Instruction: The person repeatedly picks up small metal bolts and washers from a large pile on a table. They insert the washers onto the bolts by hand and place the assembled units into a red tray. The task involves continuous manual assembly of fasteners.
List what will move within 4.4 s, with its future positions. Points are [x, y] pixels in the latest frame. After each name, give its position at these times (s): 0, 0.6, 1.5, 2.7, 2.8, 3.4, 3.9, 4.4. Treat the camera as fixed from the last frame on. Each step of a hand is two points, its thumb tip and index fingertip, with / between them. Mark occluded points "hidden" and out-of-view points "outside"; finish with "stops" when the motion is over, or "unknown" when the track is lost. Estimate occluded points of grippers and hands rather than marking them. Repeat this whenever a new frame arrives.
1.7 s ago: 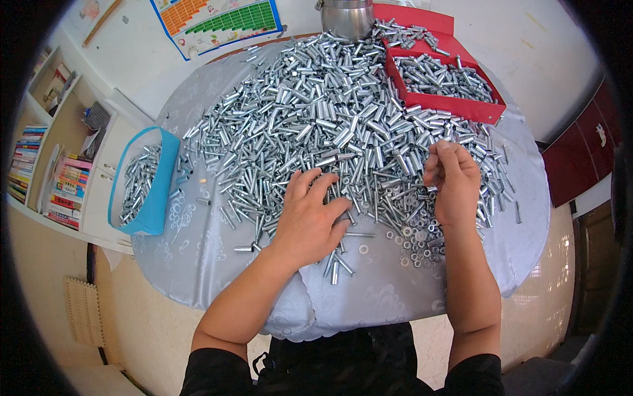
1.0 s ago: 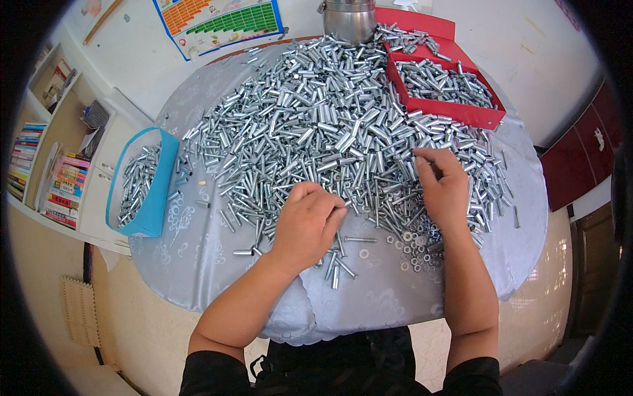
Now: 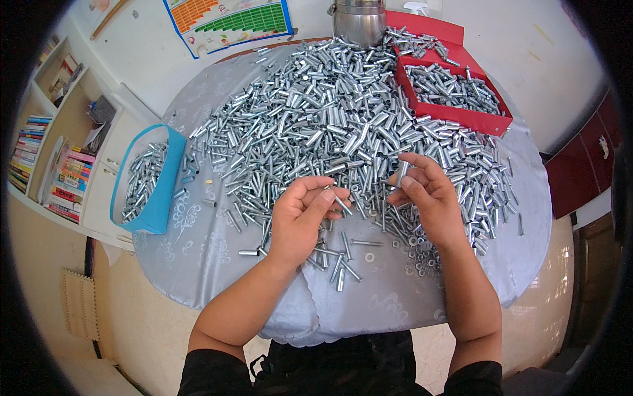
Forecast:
steel bolt: [339, 201] [345, 191] [353, 201] [357, 200] [357, 199] [362, 207] [356, 199] [356, 198]
steel anchor sleeve: [402, 174] [374, 193] [362, 200] [355, 200] [355, 199] [362, 207] [354, 199] [354, 198]
flat steel washer: [370, 257] [370, 257] [370, 257] [383, 197] [380, 197] [375, 207] [368, 198] [368, 197]
left hand: [329, 193]/[333, 178] [324, 189]/[326, 181] [347, 208]/[350, 196] [343, 206]/[345, 195] [344, 206]/[346, 195] [347, 211]/[351, 200] [341, 204]/[344, 194] [341, 204]/[345, 195]
right hand: [406, 178]/[401, 162] [387, 195]/[385, 188] [383, 205]/[382, 201] [388, 200]/[390, 195] [386, 202]/[388, 197] [376, 217]/[376, 205] [381, 232]/[381, 229] [382, 232]/[380, 225]

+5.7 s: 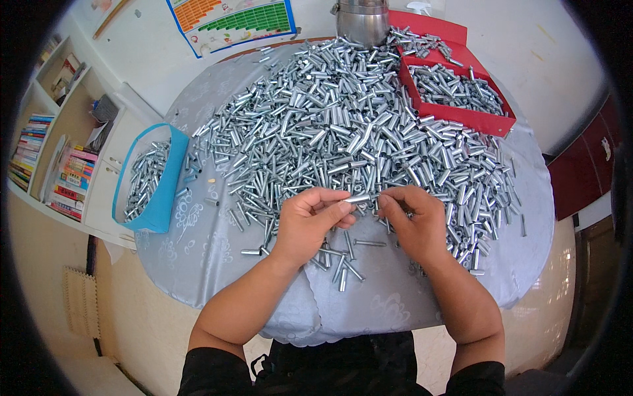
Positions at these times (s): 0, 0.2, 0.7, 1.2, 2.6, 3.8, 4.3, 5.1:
right hand: [385, 202]/[385, 197] [386, 206]/[385, 197] [387, 206]/[386, 195] [385, 215]/[384, 206] [386, 214]/[387, 204] [383, 212]/[387, 210] [382, 207]/[384, 203] [379, 216]/[381, 206]

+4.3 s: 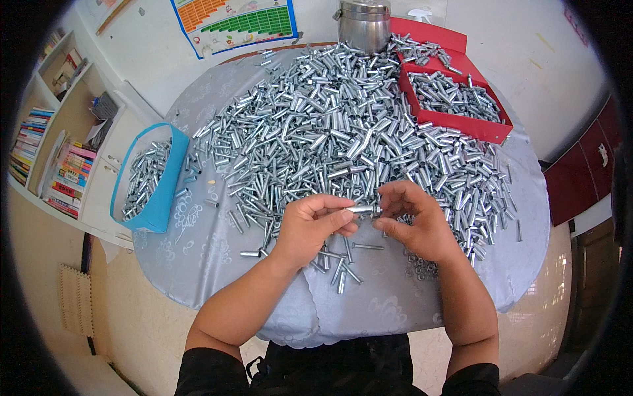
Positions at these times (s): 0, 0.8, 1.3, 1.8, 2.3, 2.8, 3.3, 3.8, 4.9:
steel bolt: [361, 209] [360, 209] [365, 222] hidden hidden hidden hidden hidden hidden
steel anchor sleeve: [361, 209] [360, 209] [366, 222] hidden hidden hidden hidden hidden hidden
steel bolt: [368, 247] [368, 247] [368, 247] [368, 247] [368, 247] [367, 238] [354, 210] [354, 201] [356, 204]
left hand: [347, 214]/[352, 204] [347, 213]/[352, 203] [341, 208]/[343, 189] [322, 192]/[323, 179] [359, 250]/[360, 237] [356, 239]/[358, 233] [342, 215]/[342, 208] [339, 209]/[337, 202] [337, 202]/[338, 194]
right hand: [381, 211]/[383, 207] [378, 220]/[379, 210] [381, 226]/[378, 218] [458, 158]/[433, 158] [443, 165]/[431, 170] [443, 163]/[430, 171] [418, 177]/[414, 174] [388, 192]/[387, 166] [385, 218]/[379, 200]

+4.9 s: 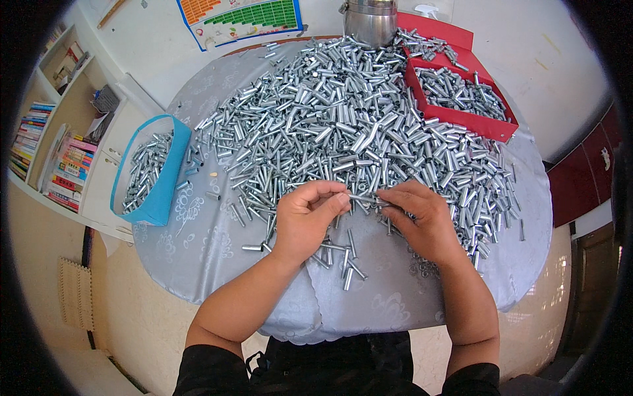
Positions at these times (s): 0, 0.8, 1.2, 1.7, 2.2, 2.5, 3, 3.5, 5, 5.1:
steel bolt: [362, 198] [359, 202] [345, 180] [349, 183] [353, 184] [352, 185] [351, 186] [352, 186] [367, 208] [368, 207]
steel anchor sleeve: [382, 203] [366, 202] [343, 180] [347, 183] [352, 184] [350, 185] [348, 186] [349, 186] [368, 207] [368, 207]
left hand: [342, 197]/[343, 188] [355, 210]/[359, 193] [335, 187]/[337, 175] [338, 190]/[340, 178] [341, 191]/[343, 180] [339, 191]/[341, 180] [337, 191]/[340, 181] [337, 192]/[340, 182] [355, 213]/[362, 203] [355, 214]/[361, 202]
right hand: [390, 213]/[384, 194] [386, 211]/[386, 200] [381, 205]/[378, 196] [375, 205]/[371, 197] [377, 208]/[376, 203] [378, 216]/[377, 212] [386, 219]/[388, 214] [385, 236]/[386, 228] [384, 214]/[385, 201] [383, 213]/[384, 202]

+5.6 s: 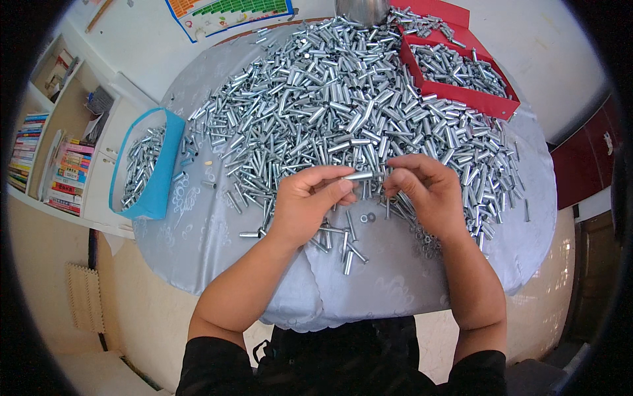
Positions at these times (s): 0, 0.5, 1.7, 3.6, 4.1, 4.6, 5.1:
steel bolt: [363, 175] [351, 165] hidden [364, 183] [358, 174] [357, 175] [362, 180]
steel anchor sleeve: [360, 175] [349, 166] hidden [364, 183] [356, 174] [355, 175] [360, 180]
flat steel washer: hidden hidden hidden [380, 182] [371, 173] [371, 174] [375, 178]
small hex nut: [363, 219] [363, 219] [363, 219] [363, 219] [363, 219] [361, 223] [381, 178]
right hand: [392, 175]/[389, 171] [407, 169]/[406, 161] [393, 205]/[380, 201] [387, 187]/[384, 173] [379, 200]/[378, 187] [372, 229]/[369, 220] [387, 187]/[383, 172]

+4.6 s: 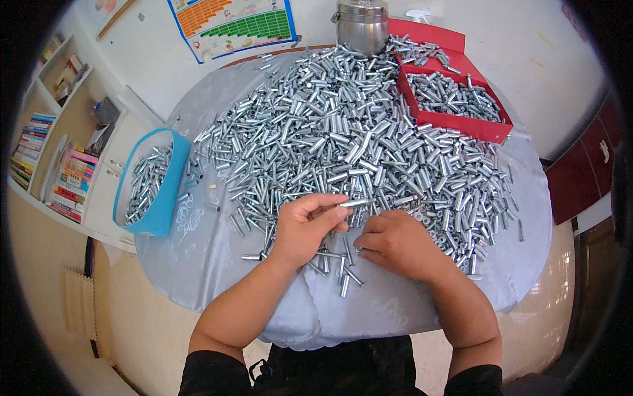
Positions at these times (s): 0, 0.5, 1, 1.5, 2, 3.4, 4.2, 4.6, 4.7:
steel bolt: [355, 203] [359, 208] [364, 212] [361, 211] [362, 211] hidden hidden hidden hidden
steel anchor sleeve: [353, 203] [358, 208] [362, 212] [360, 211] [362, 211] hidden hidden hidden hidden
flat steel washer: [368, 202] [372, 206] [376, 212] [374, 211] [375, 210] hidden hidden hidden hidden
small hex nut: [358, 248] [377, 207] [382, 211] [378, 211] [379, 209] hidden hidden hidden hidden
left hand: [340, 211]/[344, 198] [343, 216]/[347, 203] [348, 221]/[352, 208] [346, 220]/[352, 205] [347, 219]/[352, 206] [321, 194]/[323, 180] [348, 224]/[344, 212] stops
right hand: [369, 253]/[366, 246] [382, 214]/[379, 201] [385, 207]/[385, 211] [380, 214]/[380, 211] [383, 208]/[381, 214] [417, 190]/[405, 184] [449, 167]/[436, 174] [448, 165]/[439, 170] [443, 165]/[436, 172]

